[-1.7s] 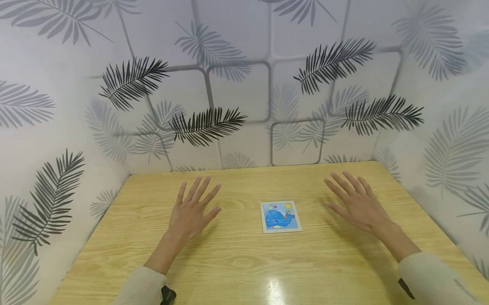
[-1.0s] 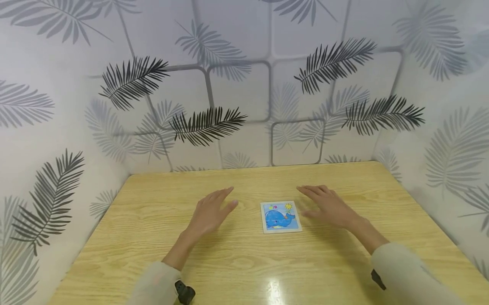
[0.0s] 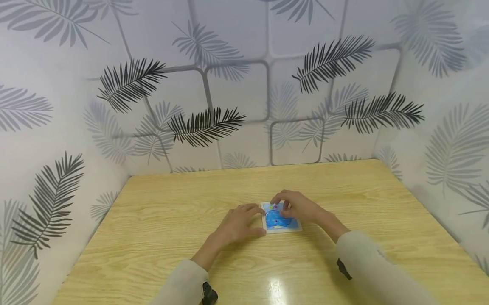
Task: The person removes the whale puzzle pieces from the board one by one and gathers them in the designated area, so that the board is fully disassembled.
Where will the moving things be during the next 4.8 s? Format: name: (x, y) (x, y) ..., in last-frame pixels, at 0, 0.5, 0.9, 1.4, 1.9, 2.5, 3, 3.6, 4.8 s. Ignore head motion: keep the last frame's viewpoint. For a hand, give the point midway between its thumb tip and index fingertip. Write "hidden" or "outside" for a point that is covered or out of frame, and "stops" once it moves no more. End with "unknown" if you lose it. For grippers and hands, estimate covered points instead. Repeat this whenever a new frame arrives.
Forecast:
light blue corner puzzle piece: (268, 208) (268, 208) (269, 208) (270, 208) (270, 206) (270, 208) (271, 207) (280, 204) (307, 206)
right hand: (274, 204) (271, 203) (269, 203) (269, 203) (270, 202) (268, 203) (268, 203) (280, 197) (305, 201)

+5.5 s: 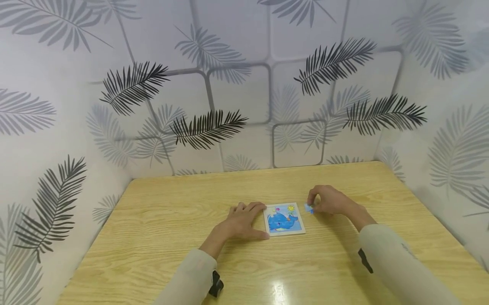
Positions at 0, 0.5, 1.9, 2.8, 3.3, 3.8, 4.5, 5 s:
puzzle piece with purple spot: (281, 209) (280, 208) (283, 207) (297, 201) (318, 201) (326, 205) stops
right hand: (307, 203) (278, 204) (280, 204) (296, 198) (316, 197) (324, 201) stops

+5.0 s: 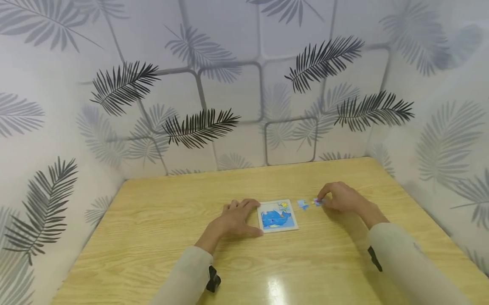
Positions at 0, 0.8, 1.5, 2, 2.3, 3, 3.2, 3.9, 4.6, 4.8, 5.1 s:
puzzle piece with yellow spot: (284, 206) (285, 205) (286, 204) (297, 199) (312, 197) (334, 200) stops
right hand: (316, 198) (281, 204) (282, 204) (295, 195) (310, 193) (330, 196) (330, 197) (331, 197) (326, 194) (309, 194) (281, 200)

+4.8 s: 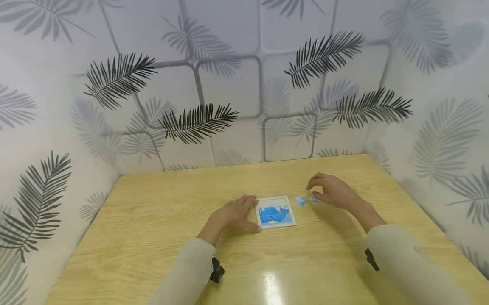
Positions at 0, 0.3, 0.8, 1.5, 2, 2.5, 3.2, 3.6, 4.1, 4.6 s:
right hand: (307, 191) (279, 197) (265, 207) (263, 207) (263, 207) (262, 205) (263, 206) (264, 206) (264, 207) (270, 203)

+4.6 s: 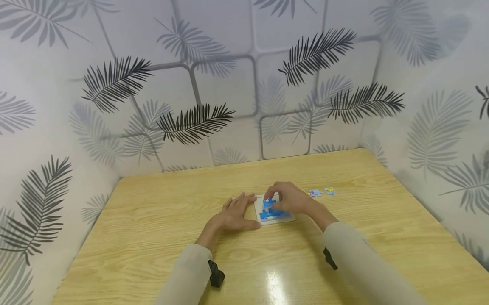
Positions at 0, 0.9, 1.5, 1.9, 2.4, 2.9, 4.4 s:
blue whale-head puzzle piece: (269, 204) (303, 208) (303, 208) (304, 208) hidden hidden (303, 208)
blue whale-body puzzle piece: hidden (273, 208) (273, 208) (273, 208) (273, 208) (273, 207) (284, 203)
right hand: (268, 200) (303, 204) (301, 206) (301, 206) (278, 199) (270, 204) (285, 198)

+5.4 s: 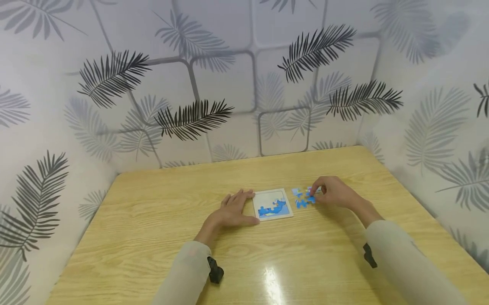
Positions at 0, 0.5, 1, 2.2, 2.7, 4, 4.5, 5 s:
blue whale-tail puzzle piece: (282, 203) (282, 203) (282, 203) (281, 202) (280, 202) (328, 195) (336, 200) (335, 200)
right hand: (310, 193) (317, 197) (317, 199) (278, 198) (277, 199) (323, 192) (331, 196) (323, 191)

